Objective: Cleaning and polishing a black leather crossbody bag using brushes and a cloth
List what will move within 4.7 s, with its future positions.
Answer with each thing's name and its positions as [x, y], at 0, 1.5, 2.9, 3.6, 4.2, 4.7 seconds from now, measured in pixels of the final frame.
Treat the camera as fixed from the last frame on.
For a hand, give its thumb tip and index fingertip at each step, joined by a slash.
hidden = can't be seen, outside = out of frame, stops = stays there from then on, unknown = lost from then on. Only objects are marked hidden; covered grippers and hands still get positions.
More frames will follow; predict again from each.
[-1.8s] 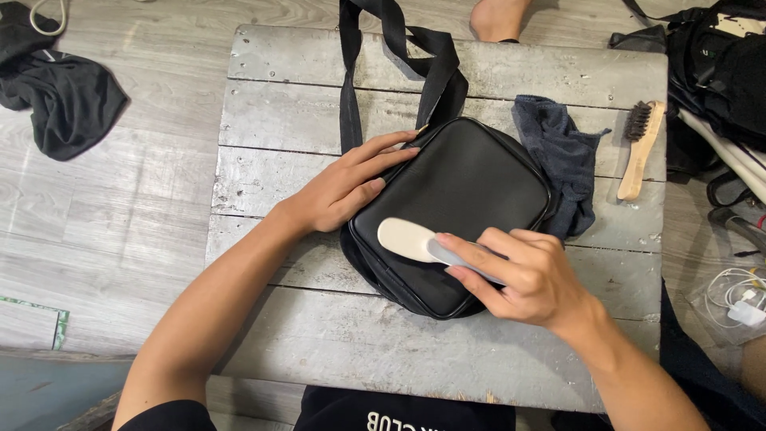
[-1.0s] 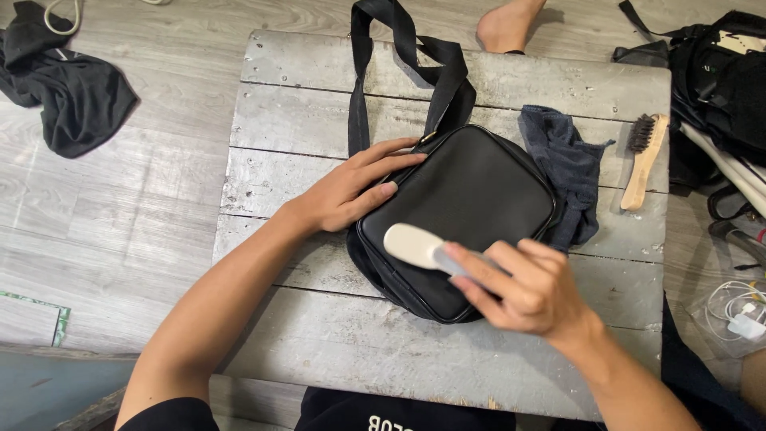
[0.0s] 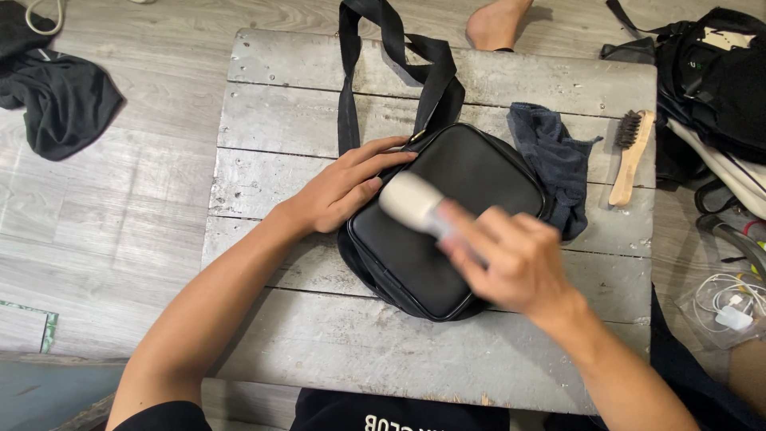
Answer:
white-handled brush: [434, 217] [498, 185] [405, 252] [461, 217] [442, 252] [474, 214]
right hand: [453, 244]/[441, 214] [505, 214]/[507, 184] [426, 272]/[409, 240] [478, 241]/[470, 215] [462, 270]/[449, 243] [493, 236]/[484, 208]

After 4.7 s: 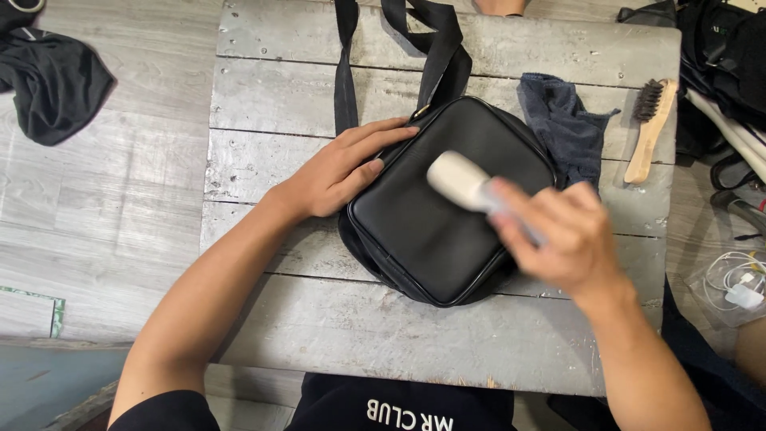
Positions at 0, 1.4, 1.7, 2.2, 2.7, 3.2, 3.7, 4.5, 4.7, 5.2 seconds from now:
white-handled brush: [481, 195] [489, 237] [509, 168] [452, 171] [428, 235] [305, 119] [298, 105] [263, 126] stops
dark blue cloth: [567, 132] [567, 132] [567, 132] [567, 132] [567, 132] [555, 133] [604, 156] [465, 192] [479, 183] [514, 161]
left hand: [381, 160]/[416, 131] [381, 167]/[421, 150] [379, 167]/[420, 142] [374, 159]/[411, 124] [396, 209]/[416, 199] [305, 142]/[279, 149] [318, 120]/[279, 127] [376, 166]/[404, 133] [376, 171]/[410, 138] [387, 184]/[416, 148]
right hand: [501, 219]/[491, 189] [502, 270]/[493, 230] [514, 194]/[513, 162] [472, 200]/[455, 165] [440, 286]/[452, 225] [562, 174]/[555, 118] [642, 168]/[657, 126] [407, 233]/[378, 208] [429, 221]/[401, 199] [506, 206]/[487, 174]

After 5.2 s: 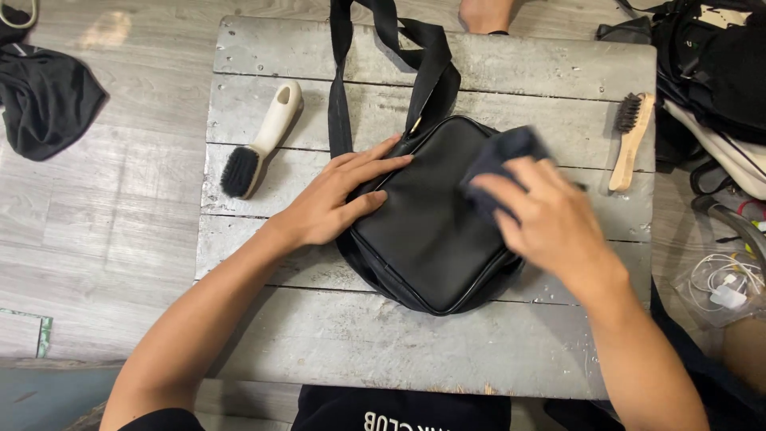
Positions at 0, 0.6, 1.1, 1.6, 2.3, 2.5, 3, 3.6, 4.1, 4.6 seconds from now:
dark blue cloth: [505, 170] [460, 252] [434, 233] [428, 246] [452, 232] [459, 208] [441, 215] [506, 158] [559, 132] [559, 132]
small wooden brush: [630, 140] [630, 140] [630, 140] [630, 140] [630, 140] [630, 140] [630, 140] [630, 140] [638, 123] [654, 105]
left hand: [384, 194]/[412, 159] [378, 188]/[410, 159] [371, 190]/[410, 156] [373, 190]/[411, 154] [373, 195]/[418, 177] [371, 194]/[411, 155] [371, 189]/[404, 148] [373, 188]/[409, 152] stops
right hand: [499, 213]/[480, 183] [462, 298]/[419, 285] [415, 273]/[374, 253] [406, 297]/[368, 282] [437, 286]/[406, 264] [444, 243]/[410, 225] [419, 261]/[383, 239] [507, 170]/[494, 134] [628, 109]/[649, 93] [644, 123]/[661, 113]

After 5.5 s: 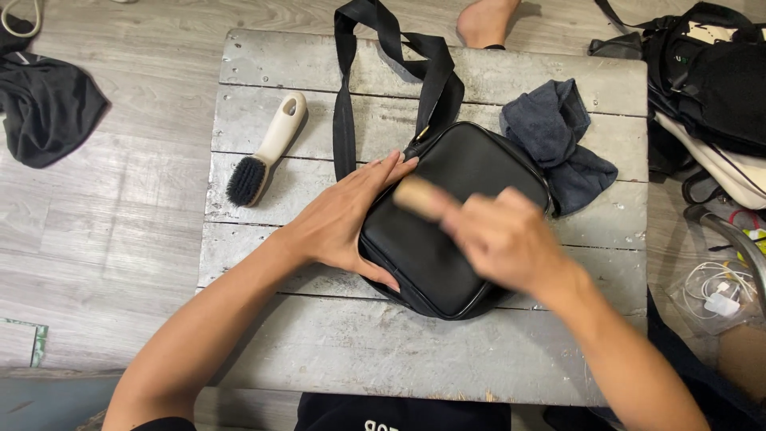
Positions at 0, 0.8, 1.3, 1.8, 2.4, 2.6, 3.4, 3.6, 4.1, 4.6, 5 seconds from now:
small wooden brush: [443, 212] [425, 219] [471, 168] [454, 213] [505, 203] [459, 247] [462, 287] [535, 214] [471, 236] [407, 237] [397, 242]
left hand: [394, 292]/[396, 155] [382, 290]/[404, 159] [384, 289]/[411, 162] [386, 284]/[411, 165] [387, 275]/[416, 175] [384, 272]/[415, 175] [384, 274]/[415, 173] [386, 275]/[418, 183] [383, 276]/[415, 176] [383, 287]/[404, 154] [382, 287]/[402, 154]
right hand: [452, 222]/[435, 209] [435, 237]/[436, 239] [480, 190]/[470, 167] [467, 231]/[466, 233] [513, 208]/[498, 175] [476, 260]/[455, 238] [477, 300]/[456, 276] [546, 233]/[535, 199] [476, 251]/[466, 214] [426, 257]/[397, 232] [416, 259]/[388, 233]

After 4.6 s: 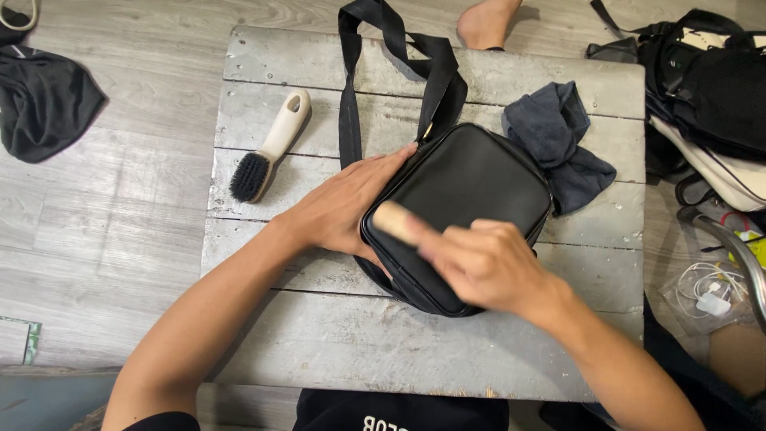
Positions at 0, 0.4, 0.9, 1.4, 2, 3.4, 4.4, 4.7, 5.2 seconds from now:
small wooden brush: [415, 232] [405, 237] [447, 235] [518, 182] [466, 297] [527, 202] [416, 232] [414, 240] [434, 267]
left hand: [388, 283]/[410, 152] [386, 283]/[408, 152] [388, 285]/[417, 161] [388, 282]/[421, 180] [392, 265]/[420, 178] [389, 267]/[416, 180] [386, 279]/[409, 157] [386, 280]/[409, 157] [425, 285]/[441, 236]
right hand: [432, 253]/[404, 228] [421, 255]/[395, 229] [465, 246]/[448, 232] [523, 203]/[514, 178] [483, 311]/[458, 287] [537, 222]/[525, 191] [429, 243]/[414, 232] [432, 257]/[407, 242] [433, 278]/[413, 266]

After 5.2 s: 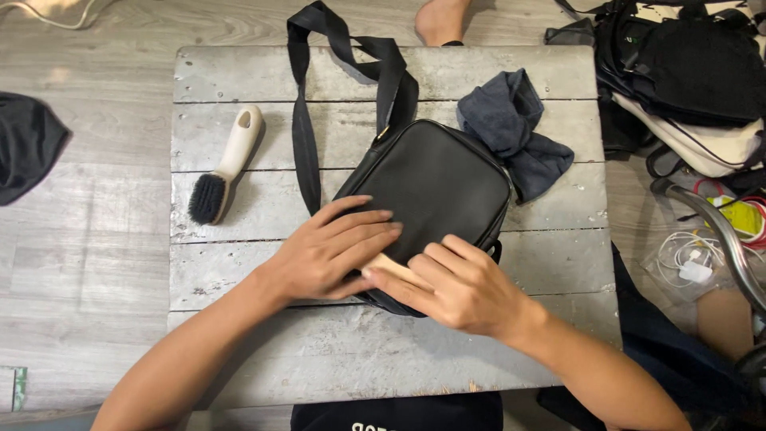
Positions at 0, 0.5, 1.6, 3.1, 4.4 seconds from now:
dark blue cloth: [512, 129] [489, 116] [400, 253] [394, 246] [419, 268]
small wooden brush: [395, 269] [300, 165] [311, 157] stops
left hand: [388, 288]/[400, 238] [313, 173]/[293, 176] [341, 204]/[358, 172] stops
right hand: [392, 281]/[372, 272] [478, 137]/[486, 94] [361, 269]/[336, 256] [378, 251]/[356, 246] [426, 278]/[401, 275]

